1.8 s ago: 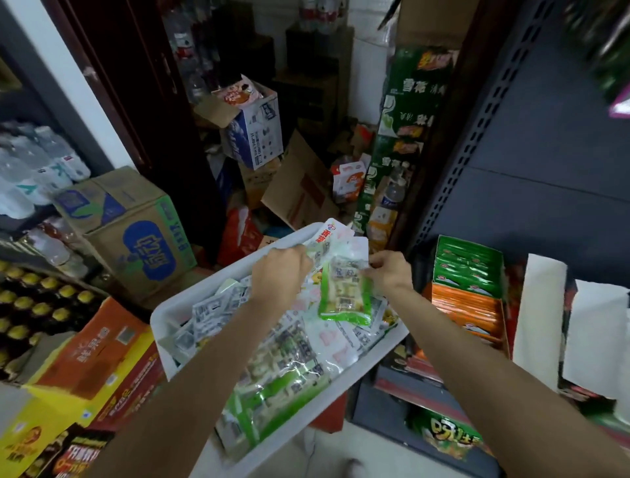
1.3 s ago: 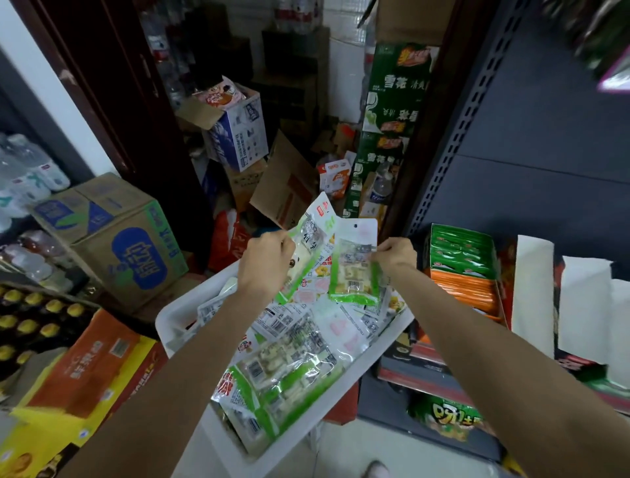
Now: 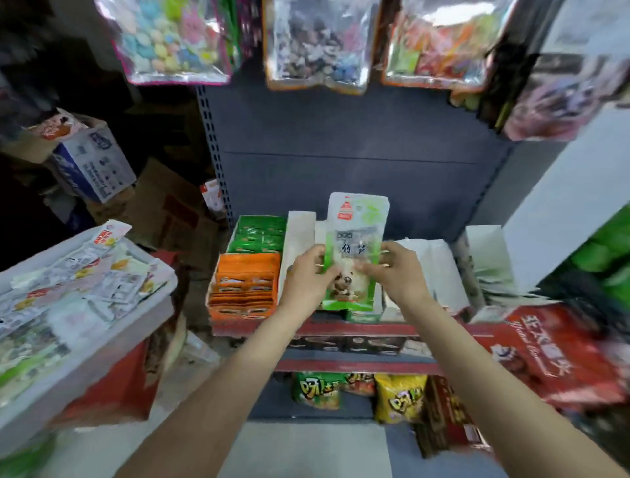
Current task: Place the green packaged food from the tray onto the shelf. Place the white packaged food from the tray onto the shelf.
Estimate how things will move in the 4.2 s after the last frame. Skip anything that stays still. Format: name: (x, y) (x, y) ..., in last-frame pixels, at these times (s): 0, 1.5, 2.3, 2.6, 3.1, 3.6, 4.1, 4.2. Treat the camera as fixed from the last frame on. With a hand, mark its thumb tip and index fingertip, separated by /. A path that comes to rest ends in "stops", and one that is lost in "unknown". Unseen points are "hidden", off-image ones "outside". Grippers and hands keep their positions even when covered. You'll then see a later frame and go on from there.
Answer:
green bamboo shoot packets: (353, 252) (501, 256) (497, 269) stops
white and pink snack packets: hidden hidden hidden hidden hidden (73, 252) (61, 266) (60, 269)
left hand: (340, 264)/(335, 250) (506, 251)/(503, 244) (498, 240)/(498, 237) (414, 235)/(412, 234) (138, 298)/(143, 294) (46, 307)/(34, 287) (55, 292)/(52, 258) (56, 292)/(61, 263)
right hand: (353, 267)/(362, 254) (523, 253)/(512, 250) (520, 239)/(507, 236) (439, 237)/(423, 225) (184, 295)/(171, 280) (96, 285)/(94, 254) (69, 280)/(77, 265) (67, 281)/(74, 271)

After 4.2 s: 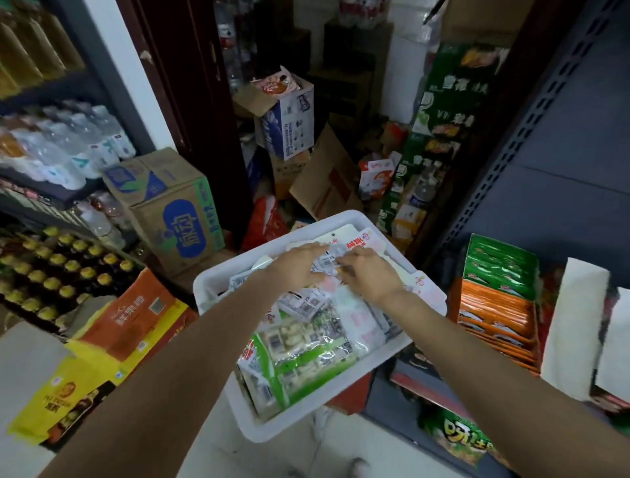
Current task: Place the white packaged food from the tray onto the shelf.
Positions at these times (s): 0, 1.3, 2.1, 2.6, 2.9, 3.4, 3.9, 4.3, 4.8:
white and pink snack packets: (335, 254) (497, 297) outside outside outside outside outside outside outside
left hand: (325, 275)/(326, 243) (485, 314)/(466, 295) outside outside outside outside outside outside outside
right hand: (339, 269)/(337, 256) (526, 288)/(514, 280) outside outside outside outside outside outside outside

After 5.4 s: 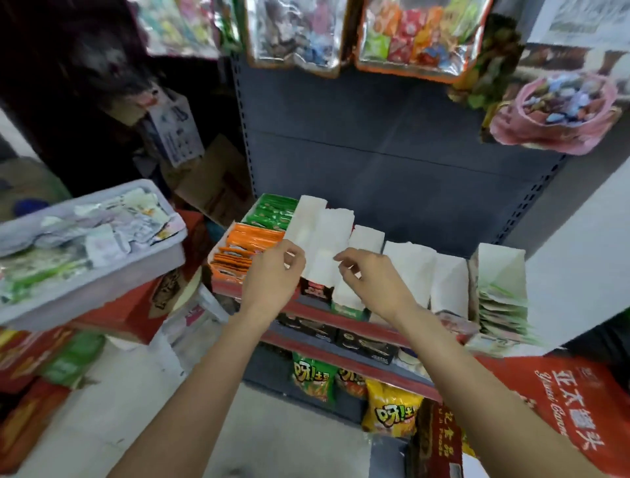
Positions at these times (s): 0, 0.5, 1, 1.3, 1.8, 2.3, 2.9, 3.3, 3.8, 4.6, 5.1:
white and pink snack packets: hidden hidden hidden hidden (53, 206) (224, 225) (435, 262) (461, 277) (457, 293) (450, 315) hidden
left hand: (300, 252)/(306, 257) (85, 236)/(92, 237) (75, 235)/(71, 217) (61, 227)/(72, 230) (37, 177)/(46, 192) (205, 194)/(210, 193) (425, 243)/(427, 239) (457, 261)/(458, 260) (454, 277)/(455, 276) (452, 304)/(451, 301) (361, 235)/(366, 237)
right hand: (343, 264)/(332, 256) (133, 242)/(134, 231) (125, 236)/(133, 219) (124, 228)/(131, 218) (147, 217)/(142, 221) (264, 228)/(259, 220) (435, 281)/(438, 272) (465, 280)/(472, 280) (470, 282)/(470, 284) (465, 306)/(456, 309) (388, 250)/(380, 246)

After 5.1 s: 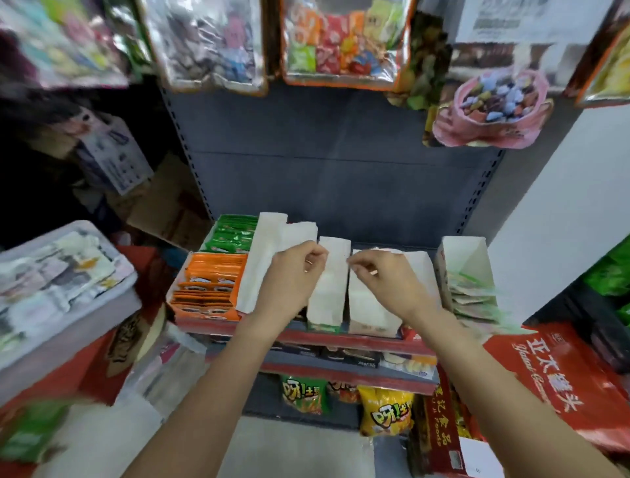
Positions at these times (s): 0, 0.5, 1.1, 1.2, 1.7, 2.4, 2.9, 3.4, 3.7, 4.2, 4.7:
white and pink snack packet: hidden hidden (18, 289) (20, 288) (18, 270) (126, 224) (357, 254) (433, 265) (426, 288) (423, 298) (424, 314)
left hand: (324, 254)/(329, 254) (5, 279)/(5, 263) outside outside outside (100, 244)/(103, 231) (337, 267)/(337, 266) (432, 257)/(433, 246) (420, 271)/(423, 274) (413, 286)/(418, 287) (410, 296)/(413, 292)
right hand: (354, 264)/(346, 260) (73, 280)/(71, 262) (10, 288)/(35, 261) (17, 287)/(45, 262) (36, 247)/(28, 250) (90, 221)/(111, 219) (358, 241)/(351, 236) (442, 263)/(442, 267) (437, 283)/(430, 281) (433, 292)/(427, 291) (435, 296)/(427, 288)

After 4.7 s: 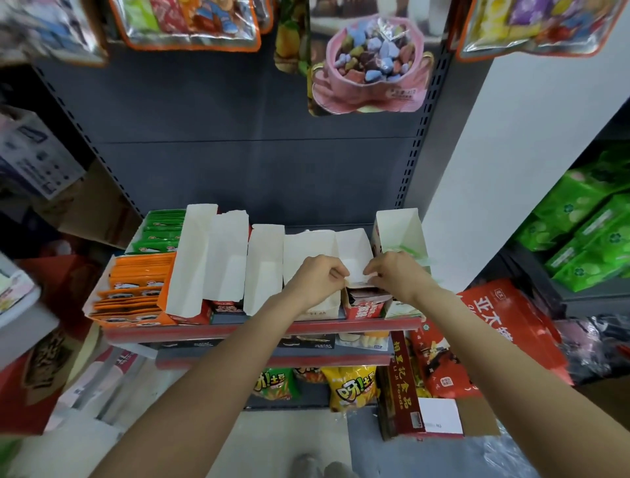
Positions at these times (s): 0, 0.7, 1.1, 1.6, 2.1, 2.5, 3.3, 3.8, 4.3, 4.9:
white and pink snack packet: hidden hidden outside outside outside outside (26, 289) (194, 293) (300, 275) (328, 243)
pale green enoki mushroom packet: outside outside outside outside outside outside (66, 283) (192, 276) (296, 272) (262, 241)
left hand: (343, 279)/(347, 274) outside outside outside outside outside (39, 297)/(33, 272) (184, 287)/(189, 272) (292, 257)/(310, 262) (258, 247)/(248, 223)
right hand: (370, 276)/(363, 269) (62, 301)/(63, 286) outside/(13, 277) outside outside outside (66, 274)/(48, 271) (223, 255)/(198, 274) (306, 255)/(291, 263) (345, 234)/(344, 219)

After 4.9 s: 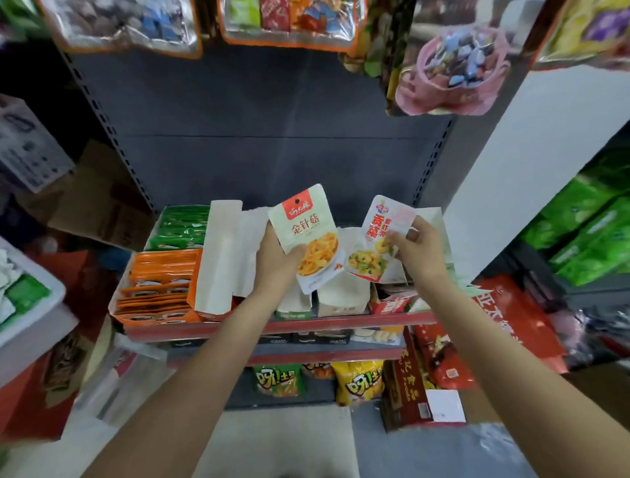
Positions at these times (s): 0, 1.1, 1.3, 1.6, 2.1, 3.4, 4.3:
white and pink snack packet: (379, 239) (402, 278) (399, 272) (399, 272) hidden hidden hidden
pale green enoki mushroom packet: (308, 238) (356, 243) (354, 246) (355, 266) (357, 301) (270, 347) hidden
left hand: (304, 243)/(293, 219) (340, 240)/(337, 228) (340, 243)/(336, 233) (343, 259)/(341, 255) (340, 295)/(345, 293) outside outside
right hand: (390, 231)/(389, 217) (403, 287)/(389, 279) (386, 251)/(382, 226) (373, 254)/(377, 257) (374, 292)/(367, 294) outside outside

